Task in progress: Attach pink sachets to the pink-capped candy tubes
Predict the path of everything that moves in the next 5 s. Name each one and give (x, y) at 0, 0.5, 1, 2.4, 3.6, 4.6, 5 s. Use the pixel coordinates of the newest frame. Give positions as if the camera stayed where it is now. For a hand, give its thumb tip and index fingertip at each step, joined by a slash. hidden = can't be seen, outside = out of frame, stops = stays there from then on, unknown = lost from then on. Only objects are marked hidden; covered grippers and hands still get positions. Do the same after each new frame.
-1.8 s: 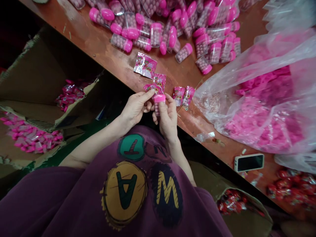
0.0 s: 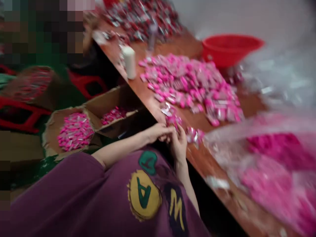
pink-capped candy tube: (176, 130) (178, 128) (201, 125) stops
pink printed sachet: (174, 121) (178, 124) (201, 125) stops
pink-capped candy tube: (213, 122) (213, 122) (213, 122) (216, 120) (180, 138) (177, 134) (183, 131)
pink printed sachet: (178, 123) (178, 123) (178, 123) (172, 125) (172, 127) (176, 127) (183, 129)
left hand: (180, 131)/(174, 138) (185, 133)/(181, 138) (172, 125)/(171, 130) (176, 123)/(171, 127) (178, 121)/(173, 130) (182, 130)/(175, 135) (189, 134)/(179, 140)
right hand: (174, 132)/(177, 126) (182, 134)/(184, 131) (179, 128)/(185, 124) (210, 119)/(215, 112) (181, 132)/(181, 134) (179, 134)/(181, 131) (183, 134)/(181, 134)

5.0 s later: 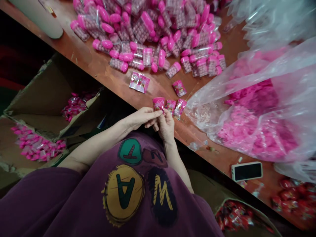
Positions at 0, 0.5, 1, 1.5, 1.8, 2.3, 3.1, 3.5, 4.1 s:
pink-capped candy tube: (159, 107) (161, 99) stops
pink-capped candy tube: (186, 65) (186, 65) (176, 73) (165, 89) (158, 100) (157, 90) (162, 102) (165, 104) (157, 114)
pink printed sachet: hidden hidden (145, 86) (148, 99) (145, 101) (146, 92) (149, 99) (151, 104) (146, 101)
left hand: (166, 111)/(156, 122) (150, 102)/(152, 105) (141, 97)/(147, 93) (147, 103)/(146, 97) (144, 101)/(143, 104) (139, 92)/(134, 95) (153, 99)/(146, 106) (151, 100)/(147, 106) (151, 95)/(148, 106)
right hand: (159, 113)/(158, 110) (184, 72)/(183, 74) (172, 74)/(175, 69) unknown

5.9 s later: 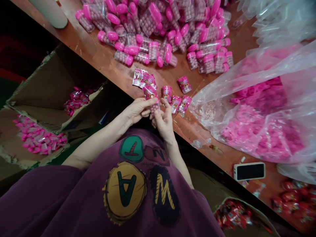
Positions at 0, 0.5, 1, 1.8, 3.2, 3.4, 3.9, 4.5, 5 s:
pink-capped candy tube: (155, 105) (157, 101) (173, 98) hidden hidden hidden hidden hidden hidden
pink printed sachet: (151, 92) (157, 96) (172, 95) hidden hidden hidden hidden hidden hidden
pink-capped candy tube: (171, 59) (171, 59) (171, 59) (171, 59) (165, 95) (163, 96) (161, 100) (158, 98) (160, 97)
pink printed sachet: hidden hidden (151, 81) (154, 77) (154, 85) (155, 88) (154, 87) (151, 82) (154, 82)
left hand: (159, 98)/(156, 107) (162, 101)/(158, 109) (153, 94)/(153, 97) (157, 81)/(151, 87) (154, 80)/(151, 90) (154, 83)/(151, 91) (155, 83)/(151, 97) (162, 85)/(153, 99) (165, 85)/(156, 98)
right hand: (156, 109)/(160, 98) (161, 107)/(163, 98) (169, 97)/(178, 90) (158, 81)/(162, 76) (163, 88)/(165, 82) (161, 91)/(163, 84) (159, 95)/(162, 83) (154, 100)/(163, 84) (158, 100)/(163, 88)

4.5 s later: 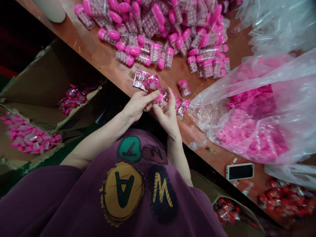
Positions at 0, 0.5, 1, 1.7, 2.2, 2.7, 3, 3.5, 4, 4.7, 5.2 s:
pink-capped candy tube: (159, 101) (161, 100) (160, 98) (161, 99) (170, 94) hidden hidden hidden hidden hidden hidden
pink printed sachet: (153, 86) (156, 85) (158, 90) (160, 95) (169, 93) hidden hidden hidden hidden hidden hidden
pink-capped candy tube: (192, 65) (192, 65) (192, 65) (192, 65) (187, 65) (182, 65) (175, 85) (167, 89) (164, 92) (159, 103) (160, 105)
pink printed sachet: hidden hidden hidden hidden hidden (150, 83) (149, 86) (153, 86) (150, 93) stops
left hand: (164, 90)/(154, 102) (166, 89)/(157, 101) (166, 98)/(158, 106) (167, 96)/(160, 106) (160, 90)/(155, 99) (144, 93)/(150, 87) (144, 93)/(147, 91) (151, 90)/(151, 91) (154, 94)/(145, 99) (152, 84)/(146, 93) (160, 93)/(153, 103)
right hand: (155, 104)/(164, 88) (159, 103)/(164, 92) (160, 105)/(165, 94) (159, 109)/(163, 94) (181, 60)/(177, 56) (184, 54)/(178, 56) (166, 79)/(169, 79) (156, 89)/(163, 85) (154, 93)/(158, 88) (157, 101)/(158, 101) (156, 105)/(163, 95)

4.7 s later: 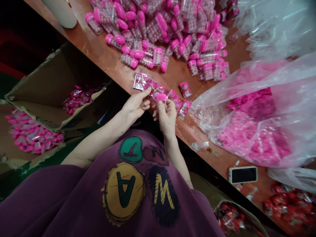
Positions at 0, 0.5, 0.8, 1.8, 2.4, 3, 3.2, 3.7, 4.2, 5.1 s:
pink-capped candy tube: (161, 103) (162, 105) (161, 107) (159, 102) (179, 88) stops
pink printed sachet: (152, 90) (153, 92) (153, 91) (156, 93) (179, 87) stops
pink-capped candy tube: (166, 59) (166, 59) (166, 59) (166, 59) (166, 59) (166, 59) (166, 59) (166, 59) (168, 70) (173, 103)
pink printed sachet: hidden hidden hidden hidden (151, 85) (149, 85) (150, 88) (149, 82) (145, 83) (156, 99)
left hand: (155, 85)/(149, 93) (163, 93)/(156, 102) (163, 95)/(158, 106) (166, 98)/(157, 107) (143, 86)/(144, 94) (148, 85)/(147, 93) (147, 86)/(147, 91) (154, 83)/(148, 93) (150, 81)/(145, 87) (162, 97)/(157, 102)
right hand: (160, 100)/(161, 101) (159, 104)/(165, 95) (162, 103)/(160, 97) (162, 103)/(163, 96) (158, 95)/(164, 86) (151, 93)/(150, 94) (151, 96)/(151, 98) (154, 94)/(149, 91) (169, 71)/(168, 66) (161, 100)/(163, 102)

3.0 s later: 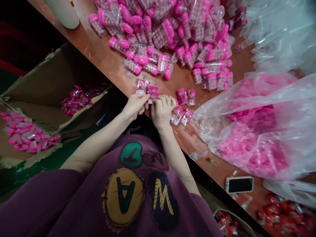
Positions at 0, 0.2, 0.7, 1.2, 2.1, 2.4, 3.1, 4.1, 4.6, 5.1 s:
pink-capped candy tube: (170, 67) (170, 67) (170, 67) (171, 77) (176, 115) (175, 115) (177, 116) (163, 125) (164, 123) (162, 121)
pink printed sachet: (152, 93) (153, 96) (152, 91) (148, 92) (159, 110) (157, 113) (162, 115) (161, 112) (161, 109) (161, 109)
left hand: (150, 93)/(149, 102) (150, 93)/(149, 99) (157, 92)/(151, 103) (153, 89)/(148, 96) (164, 108)/(159, 113) (162, 113)/(156, 118) (164, 113)/(161, 117) (164, 105)/(156, 117) (169, 113)/(161, 122) (169, 114)/(161, 121)
right hand: (153, 100)/(152, 101) (153, 104)/(153, 105) (156, 103)/(151, 99) (172, 78)/(172, 73) (164, 112)/(166, 112) (162, 115)/(167, 113) (166, 113)/(170, 112) (166, 122)/(162, 117) (161, 123)/(167, 112) (164, 126)/(163, 114)

